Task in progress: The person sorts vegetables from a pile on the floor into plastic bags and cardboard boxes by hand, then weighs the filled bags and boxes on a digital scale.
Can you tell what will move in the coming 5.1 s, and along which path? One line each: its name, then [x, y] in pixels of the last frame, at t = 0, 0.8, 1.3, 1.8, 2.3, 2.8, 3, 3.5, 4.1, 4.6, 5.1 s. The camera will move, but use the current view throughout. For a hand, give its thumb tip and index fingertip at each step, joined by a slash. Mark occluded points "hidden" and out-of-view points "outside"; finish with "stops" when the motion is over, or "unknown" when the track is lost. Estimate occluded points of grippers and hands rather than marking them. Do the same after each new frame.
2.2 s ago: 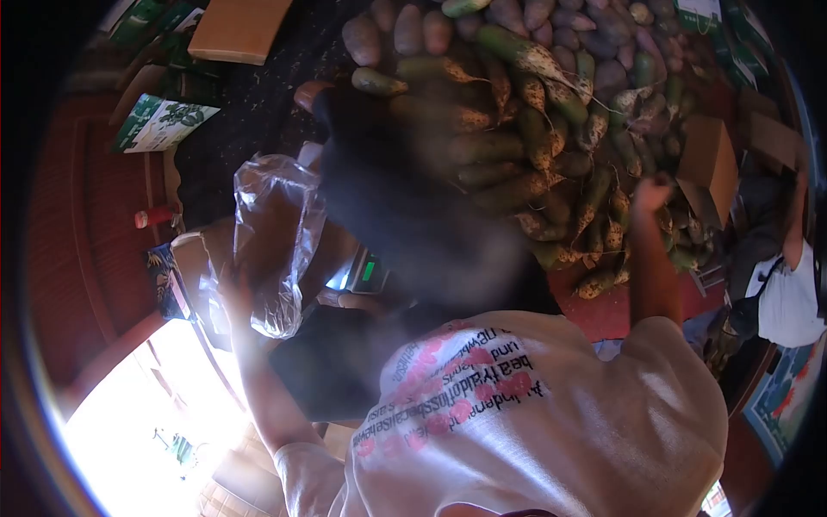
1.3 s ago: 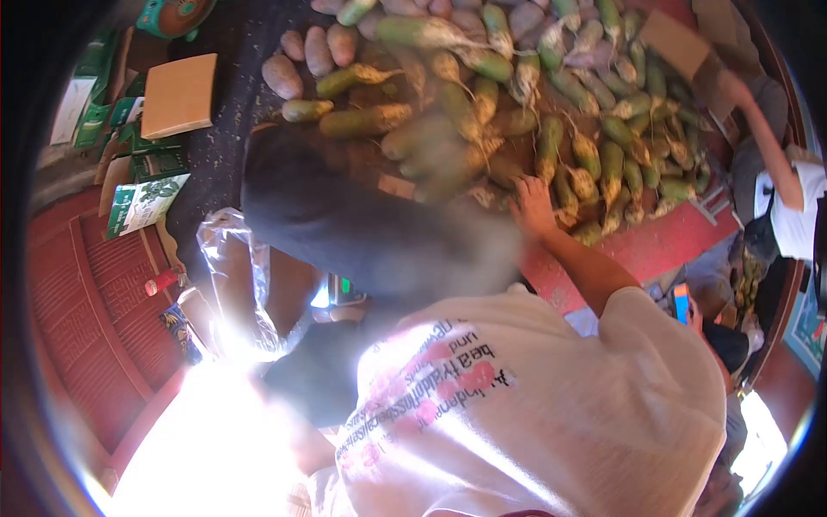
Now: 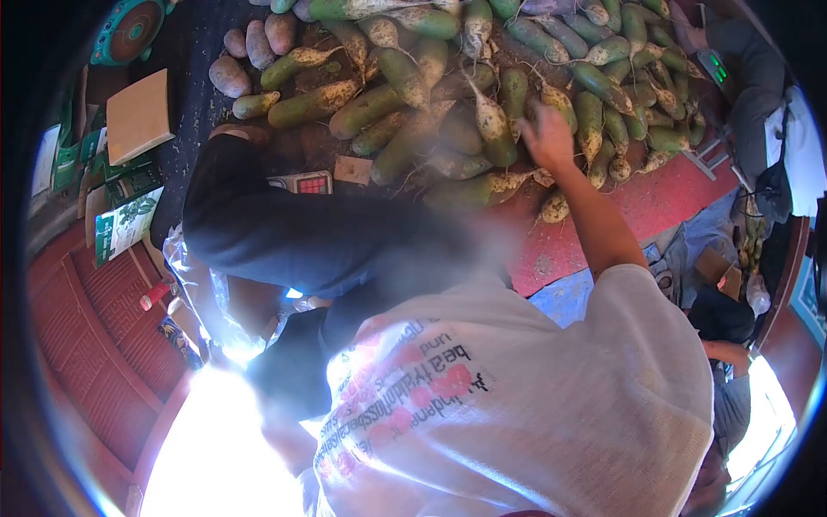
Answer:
plump green radish: hidden [587, 113] [516, 90] [368, 127] [312, 129] [121, 262] [157, 325] hidden hidden hidden hidden
left hand: [207, 344]/[199, 337] [181, 367]/[169, 360] [213, 137]/[213, 109] [289, 92]/[314, 90] [233, 127]/[257, 96] [122, 283]/[114, 265] [177, 315]/[167, 308] [203, 318]/[200, 304] [191, 312]/[182, 304] [180, 307]/[174, 298] [185, 334]/[176, 329]
right hand: [527, 123]/[545, 105] [580, 136]/[596, 128] [552, 98]/[502, 93] [396, 97]/[363, 142] [346, 173]/[320, 119] [131, 255]/[100, 256] [152, 315]/[140, 312] [253, 262]/[251, 265] [231, 73]/[243, 58] [526, 201]/[531, 190] [583, 168]/[603, 179]

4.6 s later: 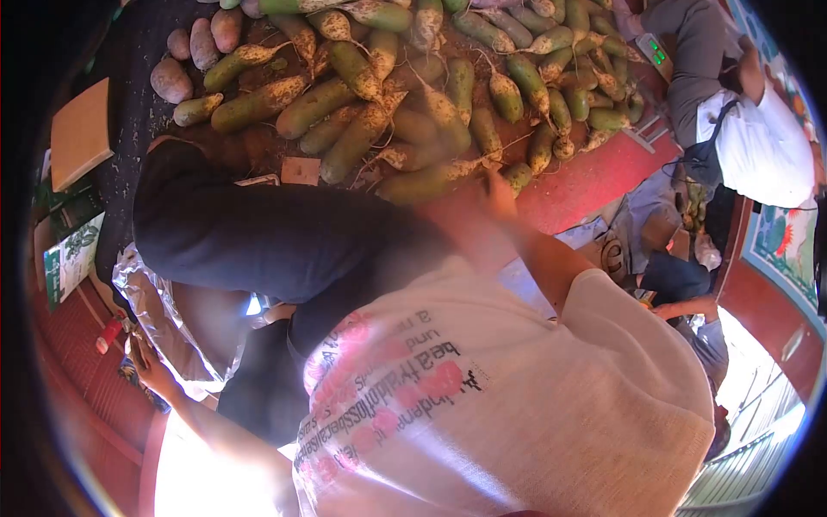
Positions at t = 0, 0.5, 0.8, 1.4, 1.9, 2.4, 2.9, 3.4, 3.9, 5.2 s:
long green radish with white tip: [527, 81] [527, 81] [527, 81] [527, 81] [523, 82] [524, 81] [400, 50] [260, 95] [285, 95] outside
muddy green radish: [486, 134] [486, 134] [486, 134] [512, 146] [485, 135] stops
left hand: [139, 342]/[131, 333] [150, 373]/[140, 369] [142, 374]/[128, 368] [132, 366]/[122, 357] [146, 383]/[130, 375] [124, 383]/[110, 375] [283, 67]/[288, 66] [234, 90]/[244, 71] [223, 99]/[231, 81] [99, 78]/[112, 72]
right hand: [481, 185]/[484, 174] [528, 151]/[547, 160] [521, 147]/[542, 156] [507, 155]/[523, 159] [520, 99]/[536, 110] [520, 99]/[532, 111] [466, 90]/[458, 87] [333, 114]/[338, 32] [398, 38]/[397, 21] outside

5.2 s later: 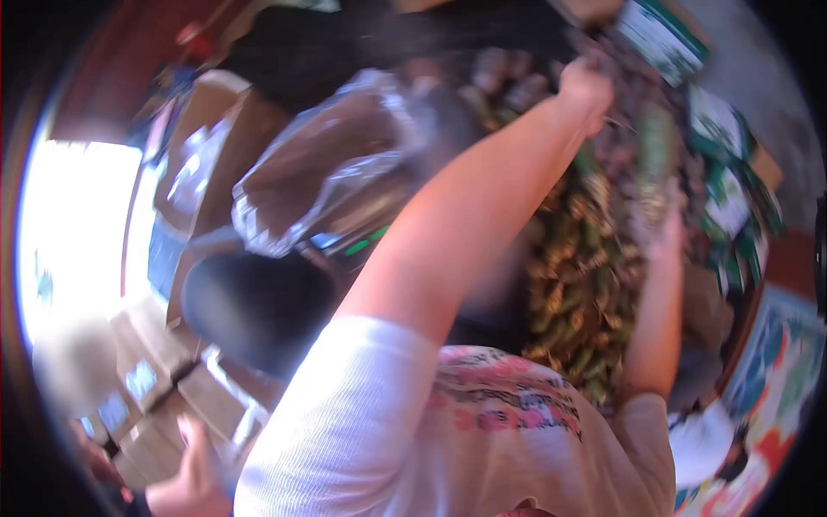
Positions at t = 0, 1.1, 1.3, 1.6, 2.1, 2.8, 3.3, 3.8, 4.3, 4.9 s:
tapered green radish: [558, 237] [558, 237] [558, 237] [558, 237] [558, 237] [549, 245] [553, 217] [558, 210] stops
cardboard box lined with clear plastic bag: [329, 162] [312, 178] [311, 171] [313, 179] [324, 177] stops
left hand: [610, 90]/[597, 87] [316, 238]/[316, 227] [310, 234]/[312, 224] [307, 221]/[312, 212] [299, 221]/[304, 208] [313, 229]/[316, 209] [333, 243]/[322, 221] [307, 215]/[299, 193] [203, 219]/[179, 187] [199, 181]/[186, 155]
right hand: [674, 179]/[646, 174] [345, 164]/[325, 158] [320, 170]/[315, 165] [343, 150]/[313, 148] [583, 258]/[599, 250] [546, 264]/[565, 262] [570, 251]/[575, 247] [591, 353]/[607, 353] [595, 369]/[605, 355] [593, 347]/[599, 341]

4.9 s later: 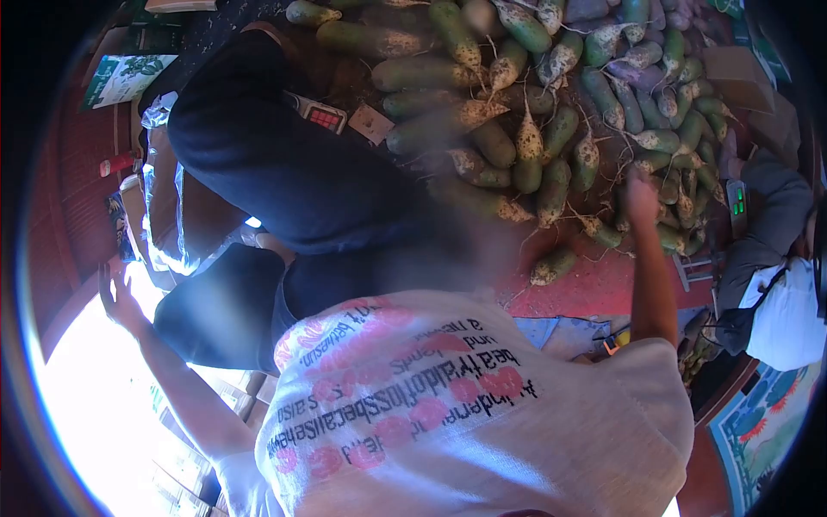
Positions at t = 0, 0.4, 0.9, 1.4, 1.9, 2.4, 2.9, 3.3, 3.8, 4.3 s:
large dirt-speckled green radish: [420, 102] [420, 102] [420, 102] [420, 102] [420, 102] [420, 102] [417, 111] [452, 119] [459, 113] [437, 27]
muddy green radish: [553, 191] [553, 191] [540, 180] [560, 161] [548, 147] stops
left hand: [113, 273]/[103, 265] [116, 246]/[105, 236] [104, 212]/[93, 199] [103, 216]/[95, 201] [114, 218]/[107, 206] [114, 194]/[107, 181] [91, 189]/[83, 175] [117, 142]/[122, 107] [255, 273]/[232, 274] outside/[375, 20]
right hand: [623, 185]/[631, 174] [480, 153]/[501, 122] [558, 176]/[545, 172] [557, 176]/[577, 169] [461, 136]/[456, 114] [464, 127]/[466, 99] [462, 133]/[464, 125] [489, 149]/[481, 162] [470, 131]/[495, 139] [499, 81]/[503, 104]

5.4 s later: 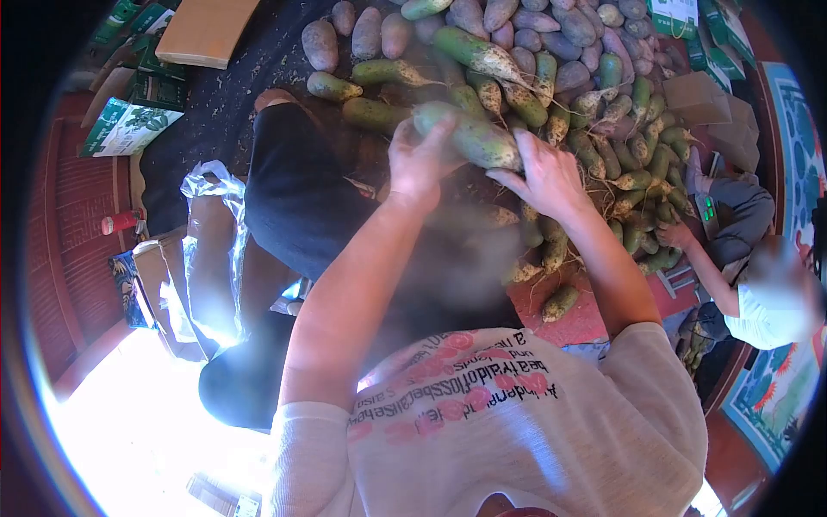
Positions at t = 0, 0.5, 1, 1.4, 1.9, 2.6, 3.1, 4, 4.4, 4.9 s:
large dirt-speckled green radish: [468, 136] [464, 135] [480, 146] [480, 135] [483, 143] [487, 136] [471, 146] [476, 144] [495, 116] outside
left hand: [449, 115]/[433, 115] [432, 105]/[425, 107] [428, 104]/[446, 106] [458, 120]/[451, 82] [431, 109]/[433, 99] [449, 116]/[450, 97] [429, 112]/[435, 121] [407, 109]/[415, 101] [397, 98]/[369, 84] [101, 244]/[97, 231]
right hand: [498, 174]/[522, 141] [473, 171]/[479, 115] [496, 189]/[495, 130] [494, 178]/[500, 127] [494, 190]/[500, 131] [526, 130]/[520, 115] [481, 182]/[489, 127] [508, 174]/[496, 141] [503, 135]/[512, 118] [408, 26]/outside

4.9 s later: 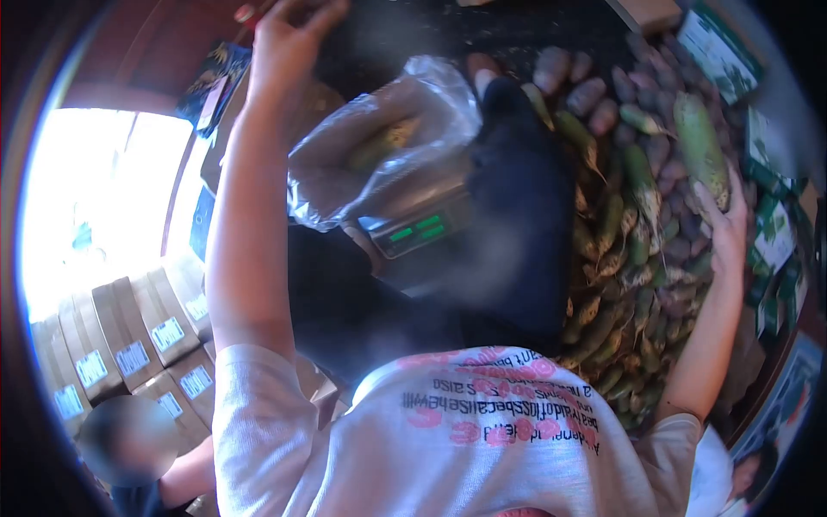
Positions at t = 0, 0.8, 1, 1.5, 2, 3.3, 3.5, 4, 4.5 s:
green radish with muddy root: hidden hidden hidden hidden hidden hidden [639, 262] [560, 276] [565, 260]
cardboard box lined with clear plastic bag: [384, 142] [370, 158] [361, 159] [387, 157] stops
left hand: [345, 1]/outside [303, 129]/[308, 124] [295, 125]/[299, 114] [278, 104]/[273, 99] [283, 98]/[279, 92] unknown
right hand: [699, 186]/[716, 160] [402, 153]/[372, 150] [393, 122]/[367, 109] [658, 207]/[653, 212] [615, 287]/[624, 273] unknown

